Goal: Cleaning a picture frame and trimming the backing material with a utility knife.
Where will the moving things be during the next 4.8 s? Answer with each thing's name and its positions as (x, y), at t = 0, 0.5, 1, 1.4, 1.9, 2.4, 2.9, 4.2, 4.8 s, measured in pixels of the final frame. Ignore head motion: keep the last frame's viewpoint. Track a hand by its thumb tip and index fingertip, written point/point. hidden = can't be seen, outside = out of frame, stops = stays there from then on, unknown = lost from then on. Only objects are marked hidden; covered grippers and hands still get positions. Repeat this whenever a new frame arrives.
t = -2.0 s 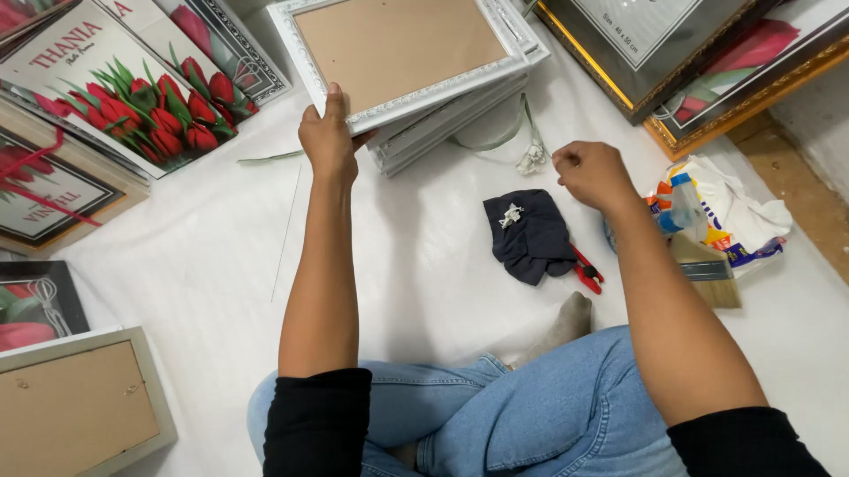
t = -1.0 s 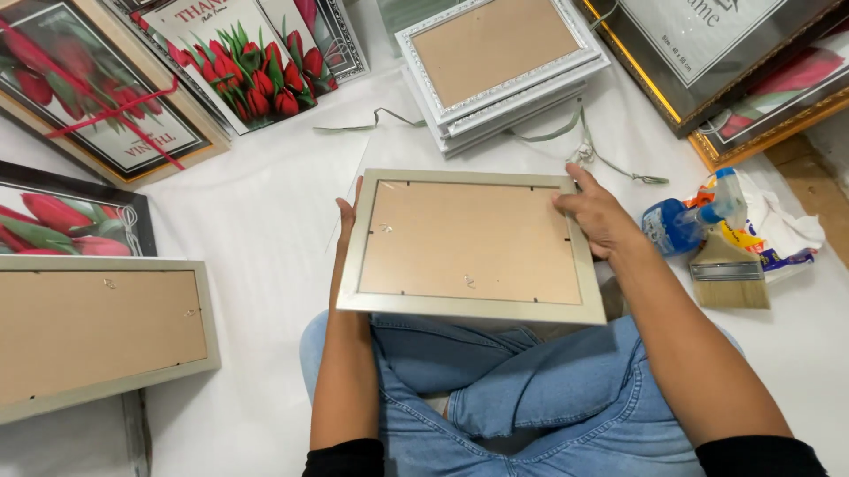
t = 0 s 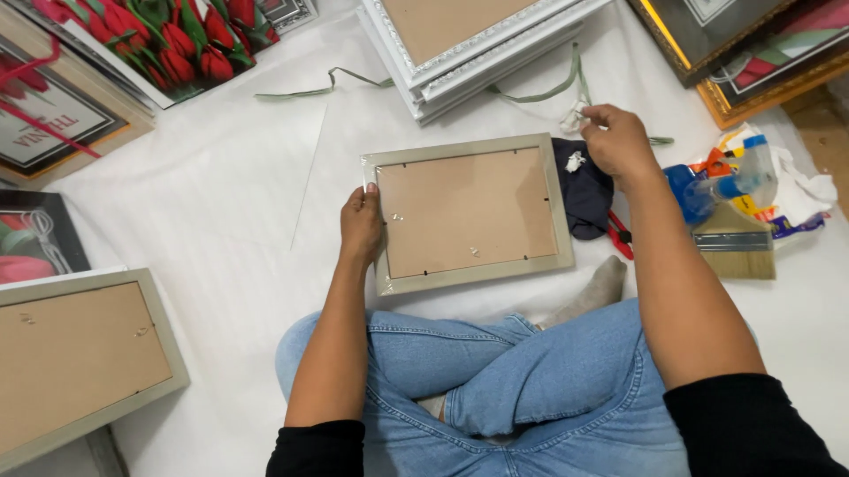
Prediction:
dark navy cloth: (584, 192) (591, 196) (542, 180) (436, 239) (437, 212) (369, 206) (486, 180) (402, 222) (441, 149)
left hand: (371, 183)/(381, 189) (364, 179)/(375, 186) (371, 181)/(372, 196) (379, 212)/(377, 202) (385, 213)/(381, 202) (371, 188)/(380, 214) (392, 202)/(383, 209) (374, 177)/(385, 209) (392, 186)/(377, 202)
right hand: (582, 131)/(581, 112) (609, 172)/(626, 152) (583, 161)/(585, 135) (454, 244)/(454, 218) (472, 217)/(468, 190) (384, 223)/(378, 187) (520, 174)/(523, 146) (406, 249)/(392, 225) (469, 185)/(455, 158)

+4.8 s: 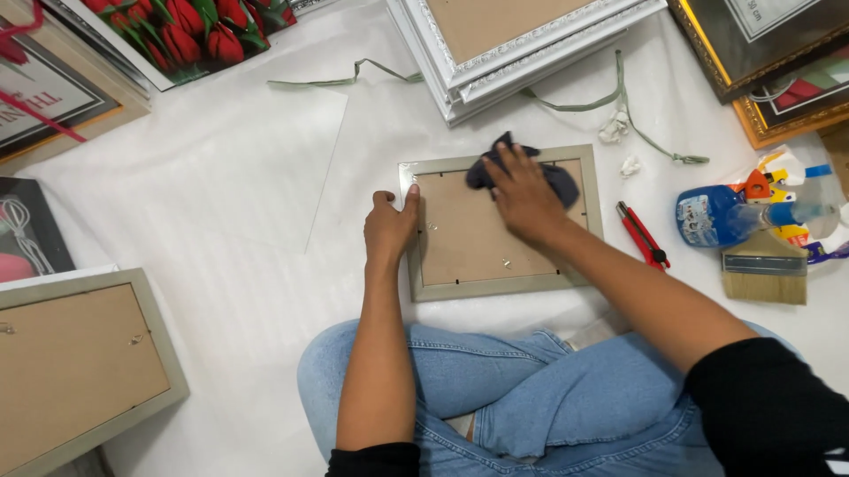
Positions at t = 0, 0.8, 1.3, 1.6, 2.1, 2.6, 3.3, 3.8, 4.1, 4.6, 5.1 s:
white ornate picture frame: (501, 223) (507, 225) (507, 223) (508, 219) (512, 215) (500, 150) (523, 202) (516, 184) (503, 181) stops
dark navy cloth: (521, 172) (463, 207) (578, 187) (549, 265) (605, 218) (630, 172) (685, 226) (662, 220) (633, 200) (541, 214) (527, 220)
left hand: (417, 188)/(392, 202) (392, 173)/(399, 200) (400, 174)/(399, 197) (410, 175)/(396, 195) (416, 196)/(407, 208) (309, 170)/(349, 140) (407, 183)/(406, 182) (417, 181)/(406, 160) (411, 173)/(390, 153) (426, 185)/(399, 174) (431, 182)/(403, 174)
right hand: (498, 189)/(484, 158) (427, 225)/(416, 194) (555, 208)/(552, 171) (563, 284)/(531, 262) (593, 192)/(612, 191) (673, 100)/(646, 120) (661, 188)/(634, 166) (636, 191)/(624, 170) (622, 159)/(627, 151) (539, 232)/(526, 205) (513, 247)/(503, 206)

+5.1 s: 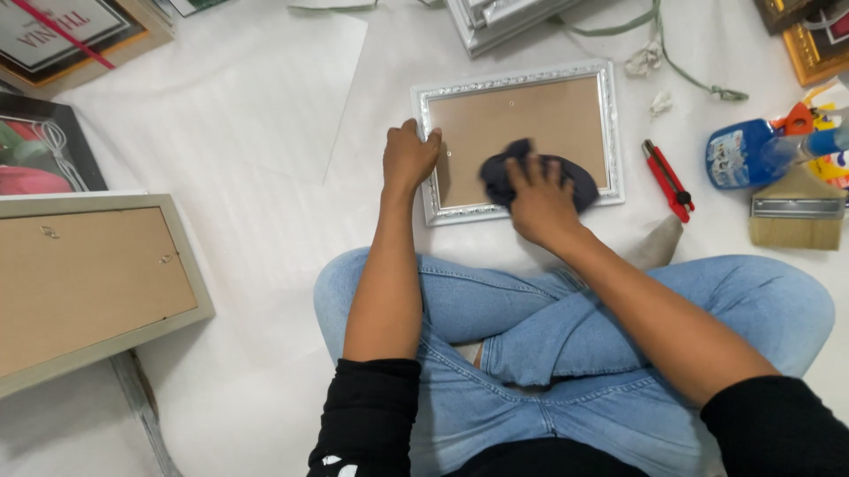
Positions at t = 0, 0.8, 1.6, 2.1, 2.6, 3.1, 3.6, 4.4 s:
white ornate picture frame: (517, 142) (518, 144) (528, 107) (528, 107) (528, 107) (511, 126) (514, 125) (514, 132)
dark navy cloth: (535, 178) (562, 112) (531, 129) (559, 138) (547, 144) (513, 142) (574, 100) (588, 87)
left hand: (439, 134)/(413, 128) (442, 135)/(415, 127) (473, 154)/(455, 122) (541, 162)/(512, 117) (525, 164)/(502, 124) (442, 100)/(416, 76) (422, 91)/(400, 86) (419, 100)/(403, 92)
right hand: (519, 203)/(511, 162) (525, 121)/(526, 88) (506, 283)/(512, 268) (500, 349)/(499, 335) (493, 394)/(479, 360) (505, 180)/(500, 133) (525, 99)/(546, 58) (554, 91)/(558, 50)

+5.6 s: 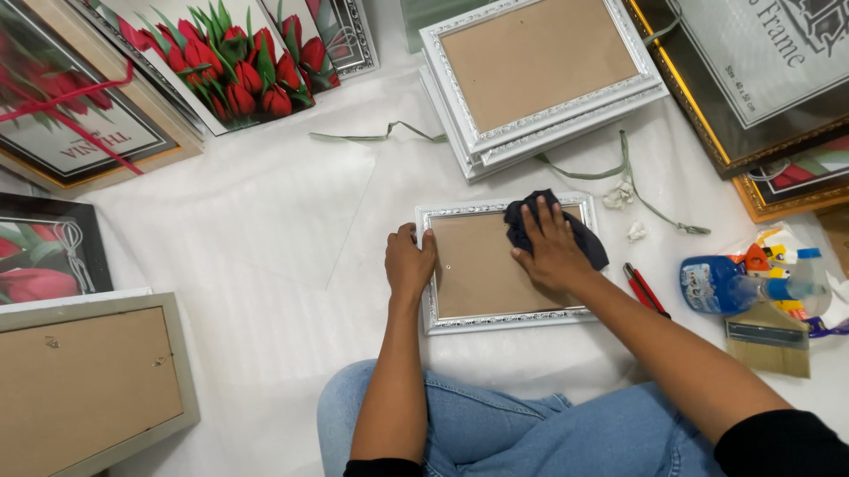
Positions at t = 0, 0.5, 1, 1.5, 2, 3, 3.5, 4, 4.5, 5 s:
white ornate picture frame: (511, 264) (510, 261) (509, 262) (508, 263) (511, 260) (512, 256) (507, 253) (511, 226) (521, 230) (524, 231)
dark navy cloth: (552, 228) (500, 289) (546, 260) (566, 253) (656, 214) stops
red utility knife: (645, 291) (645, 291) (645, 291) (645, 291) (645, 291) (629, 244) (610, 235) (644, 213) (661, 220) (631, 215)
left hand: (428, 232)/(413, 229) (431, 232)/(412, 227) (432, 234)/(413, 227) (431, 236)/(413, 229) (430, 233)/(413, 228) (427, 230)/(409, 233) (428, 219)/(407, 233) (391, 196)/(411, 221) (409, 232)/(374, 187) (436, 256)/(429, 258)
right hand: (515, 250)/(524, 209) (454, 317)/(464, 272) (506, 272)/(515, 235) (589, 293)/(557, 247) (648, 257)/(659, 261) (612, 234)/(606, 229) (601, 230)/(598, 229) (629, 183)/(621, 204) (640, 219)/(628, 198) (621, 228)/(615, 216)

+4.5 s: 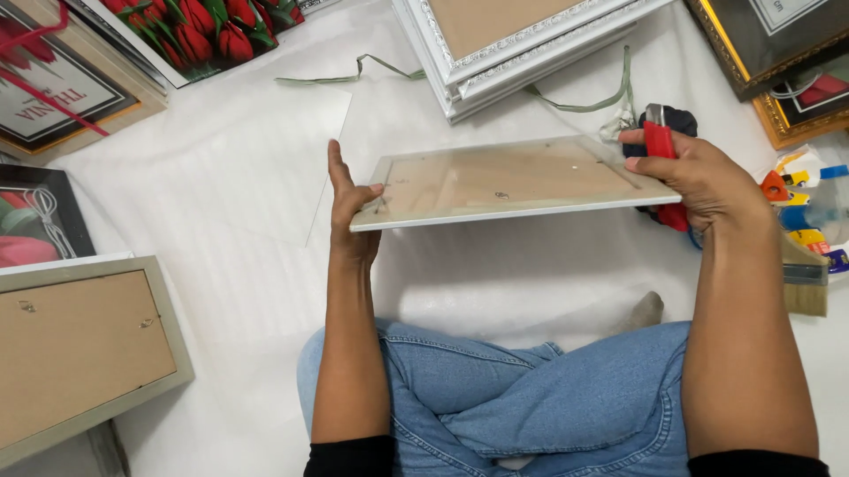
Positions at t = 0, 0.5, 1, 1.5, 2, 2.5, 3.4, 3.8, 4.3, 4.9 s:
white ornate picture frame: (504, 183) (515, 183) (517, 188) (517, 193) stops
red utility knife: (662, 166) (635, 160) (604, 166) (506, 197) (484, 192) (439, 207) (428, 201) (424, 203) (431, 201) (433, 189)
left hand: (372, 192)/(339, 142) (416, 215)/(411, 217) (432, 215)/(417, 227) (424, 207)/(414, 215) (425, 206)/(418, 213) (428, 206)/(422, 211) (428, 205)/(423, 206) stops
right hand: (635, 167)/(625, 141) (622, 176)/(617, 162) (597, 161)/(587, 150) (513, 204)/(502, 170) (493, 210)/(486, 175) (447, 225)/(445, 191) (435, 214)/(434, 185) (430, 219)/(431, 189) (436, 216)/(438, 189) (440, 202)/(439, 181)

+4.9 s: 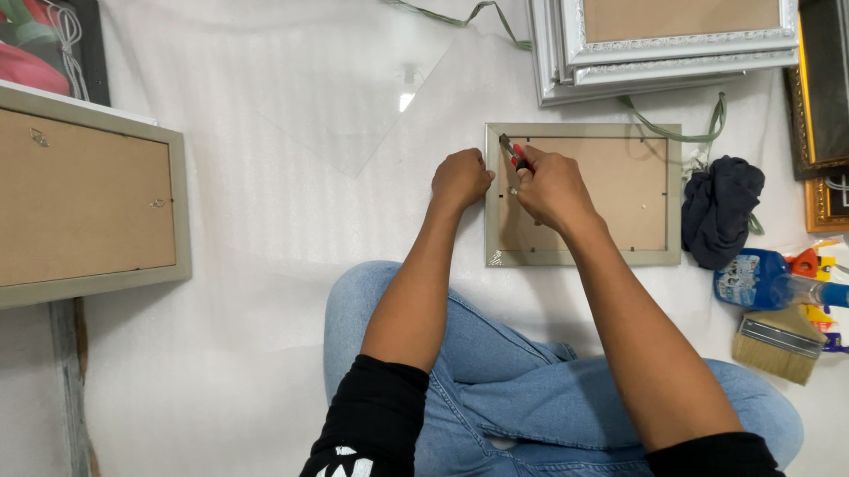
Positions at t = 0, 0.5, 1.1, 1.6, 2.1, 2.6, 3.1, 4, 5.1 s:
white ornate picture frame: (584, 193) (584, 193) (586, 194) (585, 193) (586, 193) (586, 192) (588, 191) (557, 180) (556, 181)
red utility knife: (521, 162) (511, 180) (510, 188) (518, 217) (516, 241) (520, 263) (566, 253) (678, 164) (667, 164)
left hand: (488, 176)/(480, 175) (488, 175)/(481, 173) (490, 175)/(482, 174) (490, 174)/(481, 172) (489, 176)/(482, 174) (491, 176)/(483, 172) (504, 180)/(484, 180) (562, 251)/(589, 202) (555, 262)/(568, 204)
right hand: (525, 177)/(524, 155) (512, 199)/(516, 169) (508, 206)/(511, 178) (522, 237)/(518, 210) (518, 259)/(518, 230) (522, 282)/(521, 254) (572, 278)/(571, 239) (677, 184)/(677, 158) (666, 185)/(665, 159)

